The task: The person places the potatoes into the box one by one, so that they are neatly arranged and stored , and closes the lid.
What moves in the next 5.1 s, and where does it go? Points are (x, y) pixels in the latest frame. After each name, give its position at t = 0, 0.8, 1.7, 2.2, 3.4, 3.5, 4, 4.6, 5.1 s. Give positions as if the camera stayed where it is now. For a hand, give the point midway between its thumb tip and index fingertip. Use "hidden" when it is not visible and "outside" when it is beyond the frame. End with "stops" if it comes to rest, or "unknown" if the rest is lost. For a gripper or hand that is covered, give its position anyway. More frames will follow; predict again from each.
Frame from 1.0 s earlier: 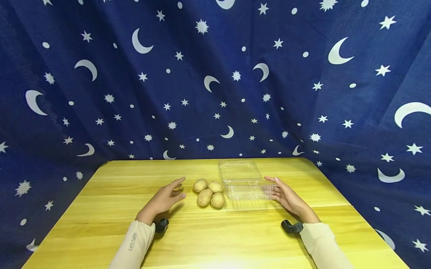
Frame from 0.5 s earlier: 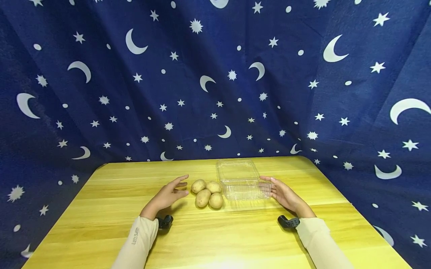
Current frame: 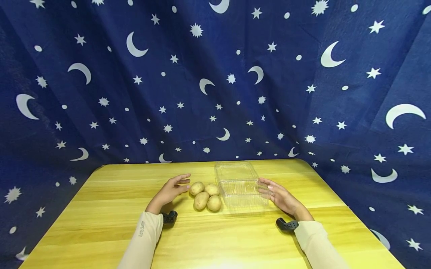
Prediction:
round yellow potato: (197, 189) (197, 189) (197, 188) (197, 188) (192, 185) (192, 183) (195, 182) (203, 181) (209, 180)
left hand: (193, 182) (194, 182) (200, 189) (200, 189) (196, 184) (196, 184) (200, 182) (208, 181) (214, 180)

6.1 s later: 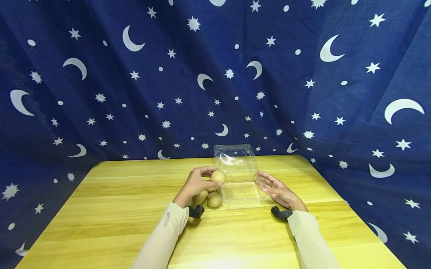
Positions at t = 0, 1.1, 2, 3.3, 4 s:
round yellow potato: (218, 178) (235, 180) (248, 184) (256, 188) (255, 193)
left hand: (225, 178) (241, 181) (256, 184) (263, 190) (263, 193)

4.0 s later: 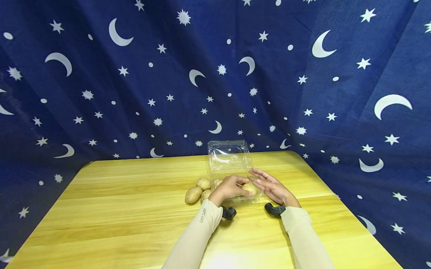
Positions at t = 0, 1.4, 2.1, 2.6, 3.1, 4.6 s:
left hand: (256, 189) (254, 187) (245, 179) (237, 178) (230, 181) (197, 185)

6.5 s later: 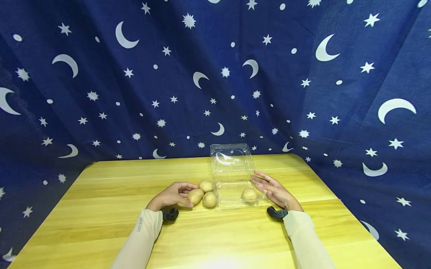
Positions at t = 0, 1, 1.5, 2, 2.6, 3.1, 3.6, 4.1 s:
oblong yellow potato: (195, 197) (193, 193) (196, 189) (201, 189) (209, 189) (216, 186) (222, 185) (227, 187)
left hand: (199, 198) (198, 195) (200, 191) (205, 191) (214, 190) (220, 187) (227, 187) (231, 187)

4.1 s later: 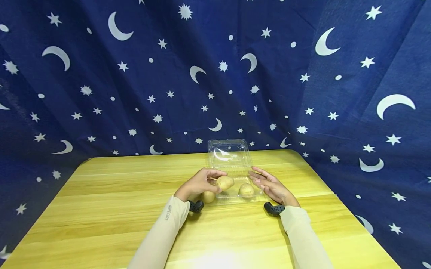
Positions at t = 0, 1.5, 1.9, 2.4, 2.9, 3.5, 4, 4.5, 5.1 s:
oblong yellow potato: (225, 183) (230, 189) stops
left hand: (228, 183) (235, 190) (234, 193) (234, 193) (235, 188) (230, 178) (220, 175) (215, 174) (205, 173)

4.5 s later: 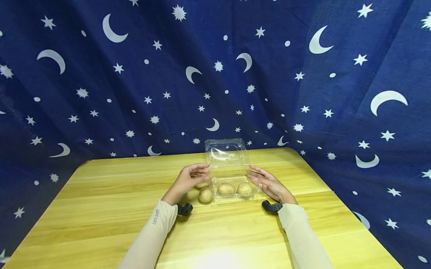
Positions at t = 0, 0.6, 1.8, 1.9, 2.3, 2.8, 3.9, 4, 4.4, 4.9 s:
small oval yellow potato: (202, 184) (202, 184) (202, 184) (202, 184) (201, 181) (201, 181) (198, 181) (198, 181) (197, 177) (197, 173)
left hand: (212, 173) (202, 172) (203, 180) (204, 180) (205, 181) (204, 183) (203, 181) (203, 181) (201, 178) (201, 174)

